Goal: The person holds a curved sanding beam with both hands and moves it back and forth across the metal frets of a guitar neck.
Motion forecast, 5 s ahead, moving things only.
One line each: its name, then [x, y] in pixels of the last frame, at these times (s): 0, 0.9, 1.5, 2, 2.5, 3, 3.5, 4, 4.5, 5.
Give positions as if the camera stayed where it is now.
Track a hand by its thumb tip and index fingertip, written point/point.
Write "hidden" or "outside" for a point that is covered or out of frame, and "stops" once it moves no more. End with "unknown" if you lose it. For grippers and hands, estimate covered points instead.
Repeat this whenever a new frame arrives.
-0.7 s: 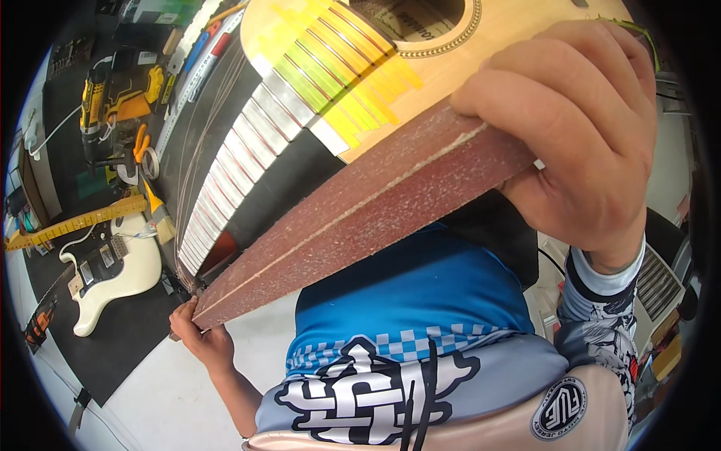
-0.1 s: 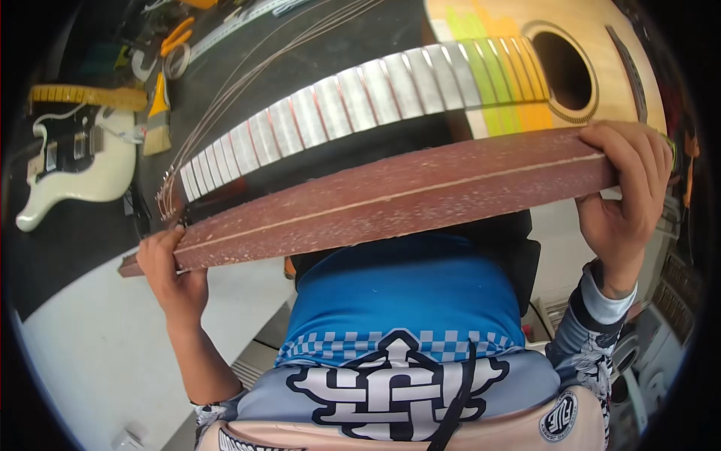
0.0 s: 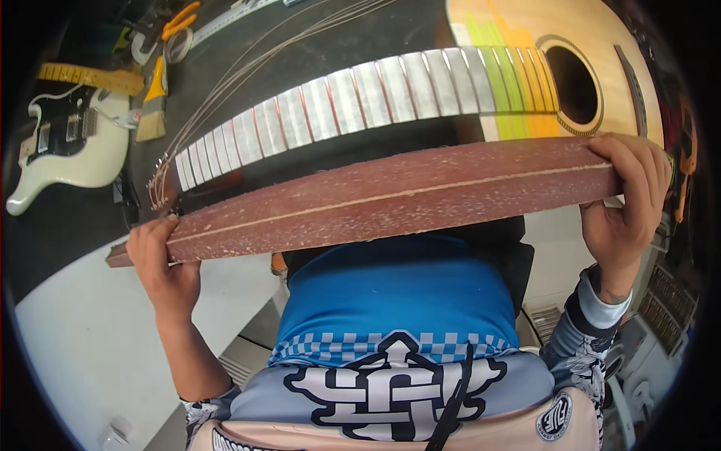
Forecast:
long reddish-brown sanding beam: [366, 202] [297, 195] [279, 195] [277, 190] [281, 174] [281, 158] [282, 161] [277, 160] [268, 161] [242, 153]
left hand: [185, 240]/[172, 213] [205, 239]/[181, 213] [209, 229]/[184, 216] [210, 229]/[181, 212] [201, 218]/[177, 199] [209, 201]/[179, 181] [212, 196]/[177, 187] [210, 200]/[175, 186] [187, 217]/[151, 197] [176, 223]/[136, 212]
right hand: [592, 180]/[598, 139] [590, 142]/[596, 107] [584, 136]/[603, 102] [587, 138]/[604, 100] [586, 137]/[603, 99] [581, 128]/[600, 91] [577, 137]/[598, 100] [577, 136]/[600, 98] [592, 126]/[611, 87] [587, 129]/[618, 89]

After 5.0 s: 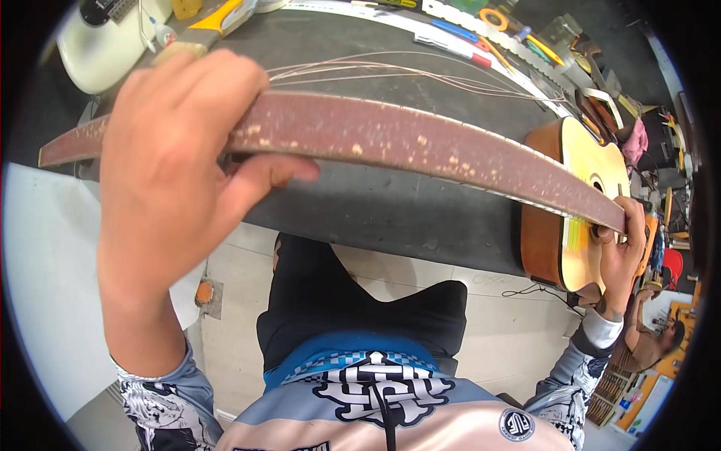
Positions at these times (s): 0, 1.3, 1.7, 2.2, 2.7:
long reddish-brown sanding beam: [400, 135] [458, 40] [456, 52] [456, 54] [422, 74]
right hand: [597, 218]/[616, 199] [620, 170]/[625, 144] [619, 182]/[626, 154] [615, 180]/[622, 153] [611, 191]/[619, 165]

